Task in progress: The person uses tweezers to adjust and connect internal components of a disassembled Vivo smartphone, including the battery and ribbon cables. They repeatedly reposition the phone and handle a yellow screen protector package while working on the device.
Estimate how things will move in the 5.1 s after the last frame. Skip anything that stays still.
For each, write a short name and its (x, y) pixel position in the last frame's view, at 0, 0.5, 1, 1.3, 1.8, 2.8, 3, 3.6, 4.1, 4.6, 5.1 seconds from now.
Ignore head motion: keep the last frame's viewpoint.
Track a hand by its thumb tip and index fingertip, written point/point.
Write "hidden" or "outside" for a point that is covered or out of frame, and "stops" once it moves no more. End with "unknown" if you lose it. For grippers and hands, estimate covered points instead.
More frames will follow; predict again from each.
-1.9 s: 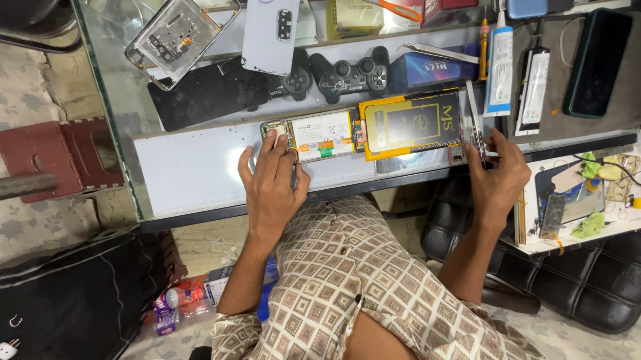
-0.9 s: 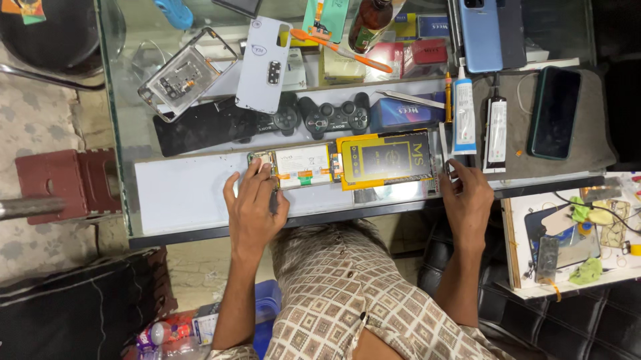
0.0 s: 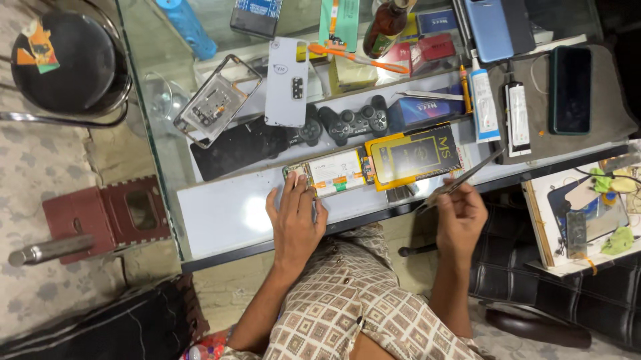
metal tweezers: (461, 180) (459, 171) (410, 212) (382, 213) (375, 211) (433, 168) (447, 171) (516, 174) (463, 159) stops
left hand: (317, 202)/(311, 191) (317, 205)/(309, 196) (317, 207)/(302, 185) (325, 210)/(307, 175) (325, 209)/(305, 175) (323, 177)/(314, 171) (319, 180)/(312, 177) (313, 174)/(308, 173) (302, 173)/(297, 171) (295, 187)/(290, 182) (298, 183)/(298, 183)
right hand: (441, 195)/(449, 181) (431, 181)/(441, 174) (382, 208)/(388, 202) (359, 215)/(361, 201) (355, 207)/(359, 200) (414, 157)/(414, 147) (432, 156)/(433, 147) (494, 174)/(488, 181) (456, 168)/(475, 180) (428, 173)/(440, 174) (336, 208)/(334, 191)

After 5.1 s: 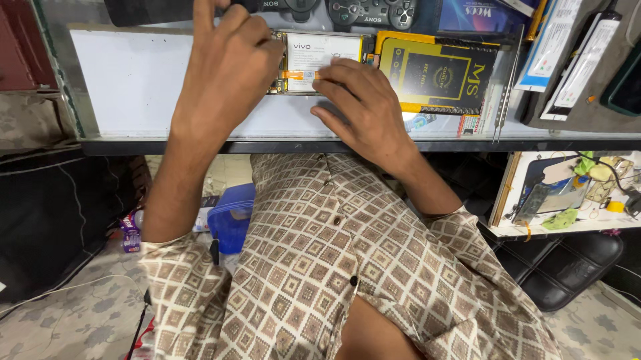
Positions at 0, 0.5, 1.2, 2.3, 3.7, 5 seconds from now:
disassembled Vivo phone with white battery: (309, 64) (310, 64) (308, 64) (305, 68) (297, 73) (310, 81)
yellow and black MS screen package: (437, 74) (437, 74) (437, 74) (437, 74) (417, 77) (424, 79)
left hand: (268, 55)/(267, 54) (270, 64)/(260, 69) (268, 62)/(265, 62) (279, 81)/(274, 77) (297, 117)/(297, 34) (318, 132)/(299, 45)
right hand: (316, 111)/(320, 85) (313, 106)/(312, 75) (312, 104)/(313, 76) (314, 110)/(312, 84) (400, 124)/(415, 39) (413, 132)/(427, 37)

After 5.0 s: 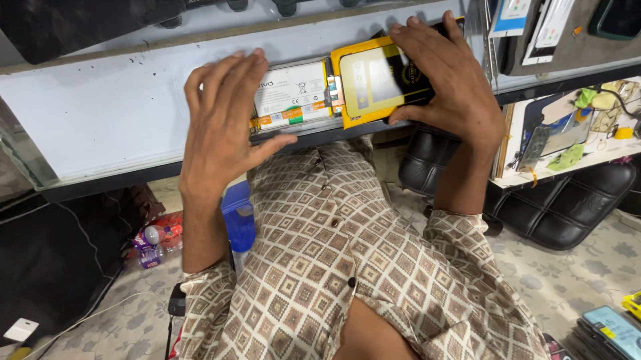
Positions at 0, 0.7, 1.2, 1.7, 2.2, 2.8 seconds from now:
disassembled Vivo phone with white battery: (278, 98) (252, 116) (251, 129) (251, 134) (256, 135) (261, 145)
yellow and black MS screen package: (397, 76) (373, 98) (375, 108) (375, 117) stops
left hand: (297, 147)/(259, 64) (276, 163)/(226, 96) (264, 162)/(224, 99) (266, 166)/(223, 105) (271, 166)/(227, 105) (276, 168)/(229, 106)
right hand: (394, 129)/(394, 32) (362, 160)/(362, 57) (365, 162)/(367, 67) (365, 165)/(369, 76) (371, 168)/(378, 75) (371, 163)/(377, 77)

